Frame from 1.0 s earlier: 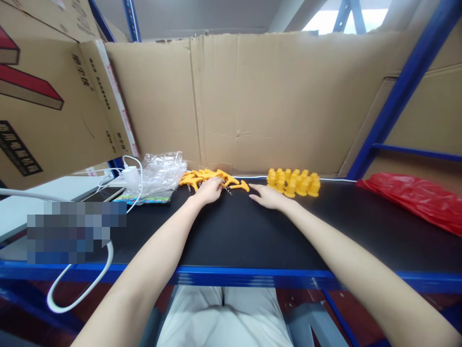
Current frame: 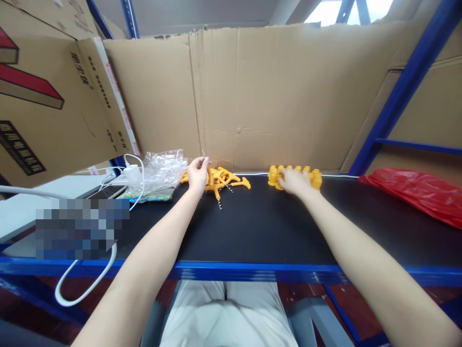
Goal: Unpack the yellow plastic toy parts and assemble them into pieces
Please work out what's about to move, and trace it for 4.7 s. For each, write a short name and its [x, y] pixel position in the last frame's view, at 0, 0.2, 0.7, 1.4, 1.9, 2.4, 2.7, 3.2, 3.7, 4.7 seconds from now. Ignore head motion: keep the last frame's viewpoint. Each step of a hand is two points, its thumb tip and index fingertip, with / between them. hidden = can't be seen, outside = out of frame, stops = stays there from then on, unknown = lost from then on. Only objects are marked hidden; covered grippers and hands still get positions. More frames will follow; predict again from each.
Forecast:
yellow T-handle corkscrew: [203, 170] [208, 169] [228, 190] [231, 181] [230, 182] [229, 179] [231, 179] [231, 176] [227, 182] [228, 181]
yellow bell-shaped plastic sleeve: hidden hidden [278, 178] [262, 181] [256, 183] [250, 181] [248, 182] [245, 175] [243, 182] [244, 181]
left hand: [208, 159]/[209, 160] [215, 159]/[215, 162] [238, 194]/[233, 196] [229, 185]/[233, 185] [225, 186]/[229, 186] [222, 178]/[229, 177] [227, 181]/[230, 176] [225, 181]/[225, 177] [221, 187]/[222, 182] [228, 183]/[224, 177]
right hand: [280, 178]/[280, 176] [282, 178]/[281, 176] [277, 179]/[278, 178] [260, 186]/[258, 180] [254, 188]/[252, 181] [248, 186]/[246, 179] [248, 185]/[243, 178] [245, 178]/[238, 171] [243, 187]/[235, 178] [248, 174]/[247, 180]

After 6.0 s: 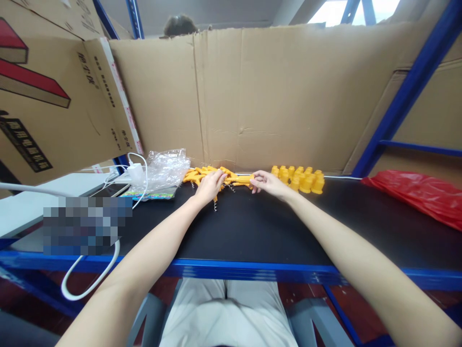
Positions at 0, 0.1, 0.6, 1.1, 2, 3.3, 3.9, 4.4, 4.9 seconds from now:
yellow T-handle corkscrew: [231, 179] [231, 179] [231, 178] [232, 179] [231, 177] [261, 175] stops
yellow bell-shaped plastic sleeve: [245, 179] [245, 179] [246, 178] [246, 180] [245, 177] [267, 181] stops
yellow T-handle corkscrew: [248, 186] [248, 186] [248, 186] [248, 186] [248, 186] [248, 183] [237, 163] [229, 181] [232, 188]
left hand: [226, 176]/[225, 179] [225, 175]/[225, 179] [224, 174]/[224, 179] [225, 175]/[225, 180] [223, 174]/[224, 168] [243, 188]/[247, 184] [234, 169]/[237, 159] [229, 182]/[227, 176] [225, 189]/[227, 189]
right hand: [249, 181]/[252, 180] [250, 179]/[252, 182] [249, 183]/[250, 177] [248, 175]/[251, 186] [249, 179]/[250, 174] [270, 180]/[265, 182] [270, 182]/[266, 181] [285, 173]/[278, 168] [277, 178]/[279, 176]

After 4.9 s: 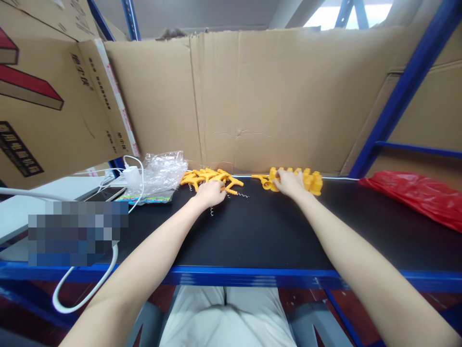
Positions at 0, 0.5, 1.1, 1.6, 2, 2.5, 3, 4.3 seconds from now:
yellow bell-shaped plastic sleeve: [278, 177] [275, 173] [257, 182] [249, 183] stops
left hand: [222, 191]/[225, 191] [221, 196]/[224, 192] [226, 188]/[224, 187] [232, 187]/[230, 184] [229, 186]/[229, 183] [225, 189]/[225, 183] stops
right hand: [275, 180]/[277, 178] [274, 179]/[277, 174] [259, 188]/[256, 183] [250, 187]/[244, 181] [249, 187]/[244, 181] [248, 185]/[242, 179] [250, 188]/[247, 177] [249, 186]/[249, 176]

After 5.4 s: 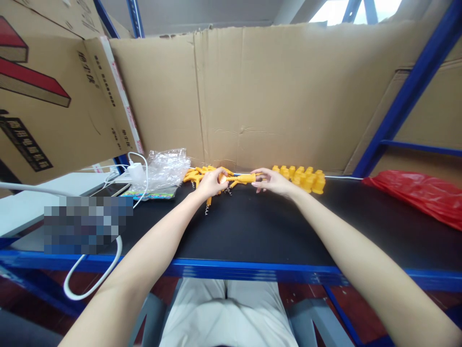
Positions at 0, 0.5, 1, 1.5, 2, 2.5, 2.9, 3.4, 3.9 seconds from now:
yellow T-handle corkscrew: [231, 179] [231, 178] [232, 179] [232, 179] [233, 180] [233, 178] [260, 164] [260, 173] [259, 173]
yellow bell-shaped plastic sleeve: [248, 178] [248, 177] [248, 180] [248, 180] [249, 180] [251, 178] [273, 166] [265, 179] [270, 180]
left hand: [227, 183]/[227, 178] [227, 183]/[227, 177] [227, 184]/[228, 178] [228, 184]/[228, 178] [228, 184]/[228, 178] [232, 183]/[229, 169] [232, 192]/[235, 183] [233, 193]/[232, 192] [229, 191]/[231, 190]
right hand: [252, 184]/[250, 174] [252, 181]/[251, 176] [251, 177]/[253, 184] [251, 176]/[256, 187] [251, 174]/[252, 184] [254, 172]/[255, 180] [265, 171]/[270, 165] [261, 184]/[264, 178] [260, 185]/[262, 178]

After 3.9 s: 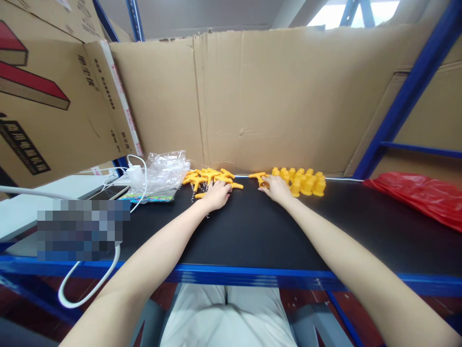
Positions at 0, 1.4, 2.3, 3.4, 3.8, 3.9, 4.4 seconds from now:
yellow T-handle corkscrew: [234, 186] [235, 194] [233, 198] [236, 199] [237, 201] [237, 202] [235, 190]
yellow bell-shaped plastic sleeve: hidden hidden hidden [287, 173] [295, 182] [286, 184] [264, 187]
left hand: [229, 194]/[230, 193] [238, 188]/[237, 188] [242, 202]/[241, 193] [243, 203]/[235, 200] [234, 204]/[230, 200] [231, 205]/[231, 201] [229, 195]/[228, 191]
right hand: [260, 188]/[262, 180] [260, 187]/[261, 180] [259, 187]/[257, 181] [285, 170]/[285, 170] [284, 192]/[291, 190] [281, 194]/[287, 192] [268, 191]/[262, 186]

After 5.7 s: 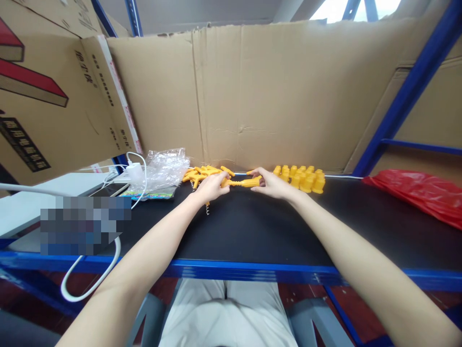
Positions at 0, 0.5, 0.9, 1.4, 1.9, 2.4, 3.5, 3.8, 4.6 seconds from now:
right hand: [253, 189]/[248, 177] [253, 173]/[252, 179] [252, 178]/[254, 181] [252, 184]/[251, 174] [253, 182]/[252, 174] [253, 179]/[254, 177] [250, 177]/[250, 177] [248, 183]/[247, 179] [247, 188]/[248, 187]

